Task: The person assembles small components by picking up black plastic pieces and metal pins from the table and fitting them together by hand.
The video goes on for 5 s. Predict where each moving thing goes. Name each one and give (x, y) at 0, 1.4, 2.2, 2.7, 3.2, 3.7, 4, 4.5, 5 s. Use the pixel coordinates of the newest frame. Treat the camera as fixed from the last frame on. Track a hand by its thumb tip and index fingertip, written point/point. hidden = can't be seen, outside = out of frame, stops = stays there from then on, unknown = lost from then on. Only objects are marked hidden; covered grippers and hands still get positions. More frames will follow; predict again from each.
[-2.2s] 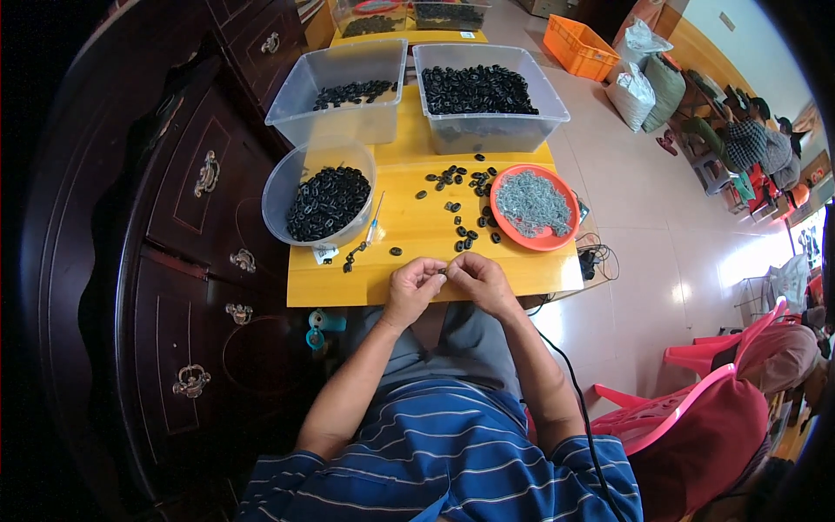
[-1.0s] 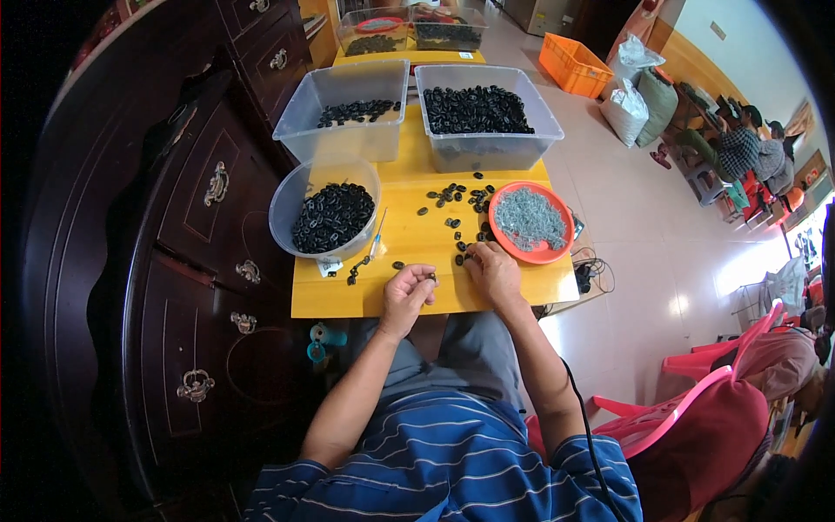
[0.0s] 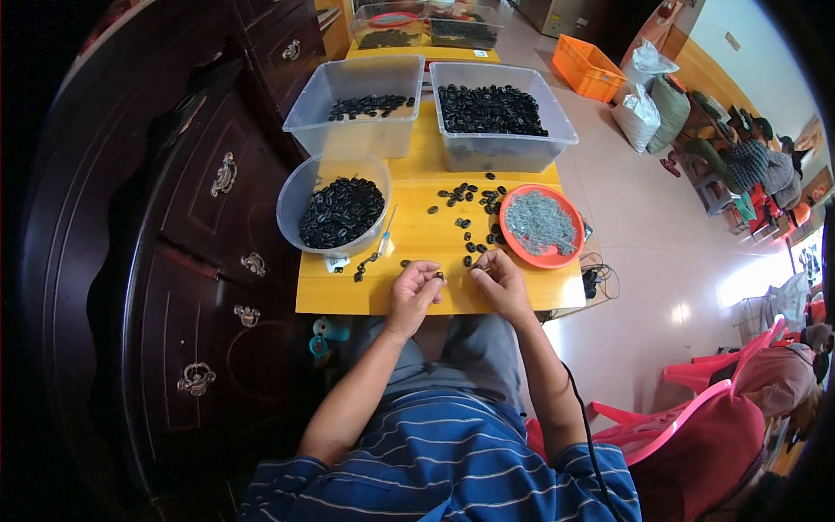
black oval plastic piece: (475, 268) (452, 271) (450, 271) (449, 270) (447, 274) (446, 276) (448, 280) stops
right hand: (474, 274)/(479, 267) (459, 272)/(454, 265) (457, 272)/(456, 267) (456, 273)/(456, 268) (455, 275)/(454, 271) (454, 279)/(454, 275) (456, 281)/(455, 279) stops

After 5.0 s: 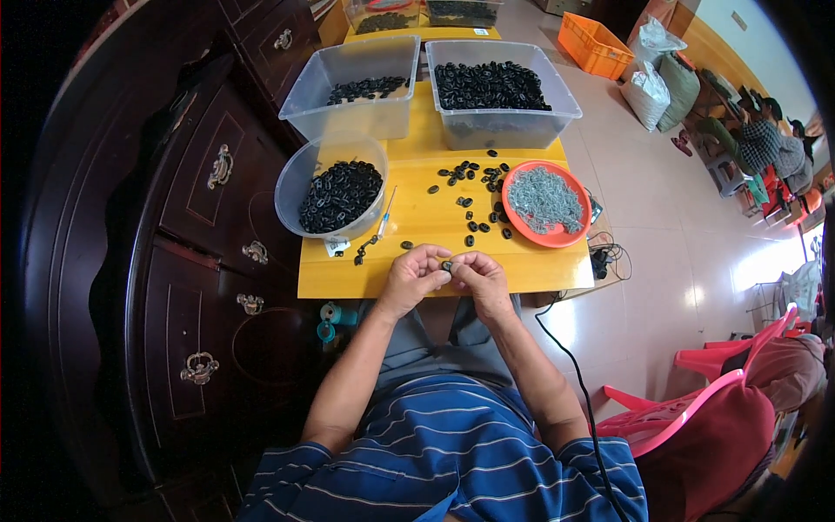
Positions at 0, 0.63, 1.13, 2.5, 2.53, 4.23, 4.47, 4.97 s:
black oval plastic piece: (446, 265) (446, 271) (444, 267) (460, 252) (460, 252) (460, 283) (463, 282) (479, 254)
left hand: (446, 276)/(450, 258) (444, 279)/(447, 264) (445, 278)/(445, 262) (447, 266)/(446, 271) stops
right hand: (455, 266)/(455, 266) (455, 269)/(455, 269) (455, 265)/(455, 266) (467, 254)/(471, 253) (467, 255)/(471, 253) (468, 289)/(456, 261) (469, 289)/(456, 262) (484, 256)/(480, 247)

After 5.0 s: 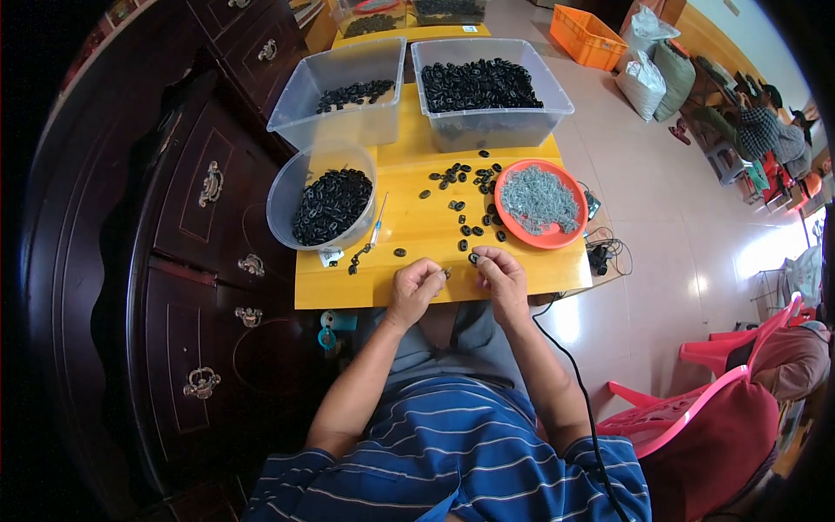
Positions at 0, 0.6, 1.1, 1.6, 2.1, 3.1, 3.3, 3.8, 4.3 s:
black plastic piece with metal pin: (446, 273) (446, 272) (446, 270) (444, 265) (445, 266) (448, 279) (446, 281) (450, 281) (500, 325)
black oval plastic piece: (474, 258) (455, 261) (455, 261) (448, 263) (449, 263) (450, 279) (448, 281) (453, 282) (503, 325)
left hand: (441, 273)/(441, 281) (444, 273)/(442, 280) (444, 273)/(442, 279) (442, 270)/(442, 277) (442, 271)/(441, 277) (452, 287)/(453, 274) (451, 287)/(450, 275) (455, 289)/(457, 275) (501, 332)/(510, 317)
right hand: (479, 260)/(475, 251) (464, 261)/(461, 254) (463, 261)/(461, 256) (457, 262)/(455, 259) (457, 263)/(456, 261) (457, 274)/(462, 265) (456, 276)/(462, 267) (463, 279)/(468, 268) (501, 307)/(496, 299)

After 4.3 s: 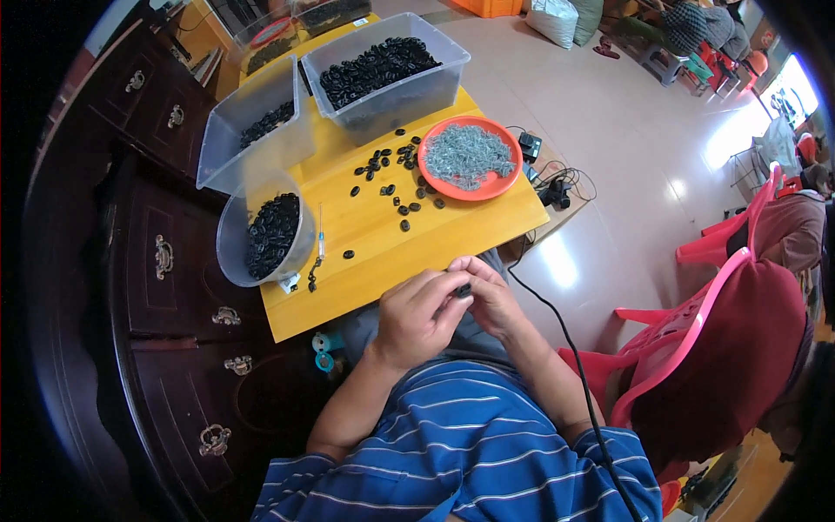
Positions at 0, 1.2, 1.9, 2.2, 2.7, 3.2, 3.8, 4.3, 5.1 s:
left hand: (461, 297)/(461, 279) (348, 274)/(336, 251) (400, 213)/(400, 194) (397, 224)/(397, 215) (383, 243)/(382, 236) (392, 296)/(391, 278) (390, 269)/(390, 267) (386, 261)/(389, 259) (393, 264)/(390, 255)
right hand: (460, 272)/(454, 266) (461, 296)/(455, 293) (640, 512)/(629, 514) (506, 442)/(488, 428) (453, 319)/(448, 318) (534, 235)/(509, 235) (484, 180)/(486, 172) (480, 181)/(484, 179) (483, 174)/(487, 171)

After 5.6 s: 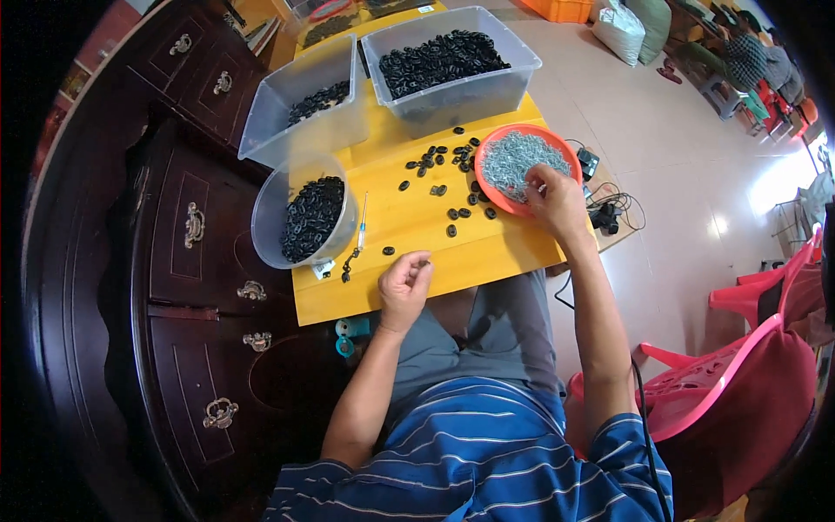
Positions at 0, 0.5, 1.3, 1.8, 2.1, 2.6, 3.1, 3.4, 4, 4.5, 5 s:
right hand: (530, 187)/(532, 180) (531, 184)/(533, 182) (430, 261)/(433, 266) (432, 261)/(436, 269) (434, 262)/(438, 268) (437, 265)/(440, 266) (438, 261)/(441, 267) (439, 262)/(442, 268) (439, 260)/(443, 257) stops

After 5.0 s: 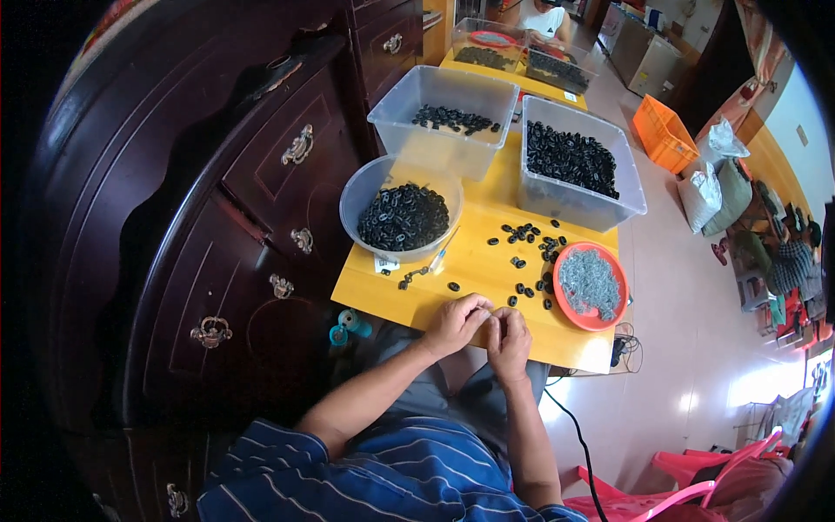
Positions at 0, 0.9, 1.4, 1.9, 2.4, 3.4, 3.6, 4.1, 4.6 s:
left hand: (486, 310)/(485, 310) (487, 313)/(483, 315) (486, 314)/(484, 313) (482, 310)/(480, 310) (480, 313)/(481, 312) (463, 268)/(468, 273) (483, 257)/(493, 254) (496, 309)/(505, 296) (520, 339)/(532, 321)
right hand: (494, 319)/(499, 317) (499, 317)/(502, 321) (586, 285)/(587, 282) (487, 322)/(488, 321) (490, 314)/(486, 323) (492, 311)/(490, 318) (493, 313)/(493, 319) (506, 309)/(499, 312) (519, 312)/(510, 304)

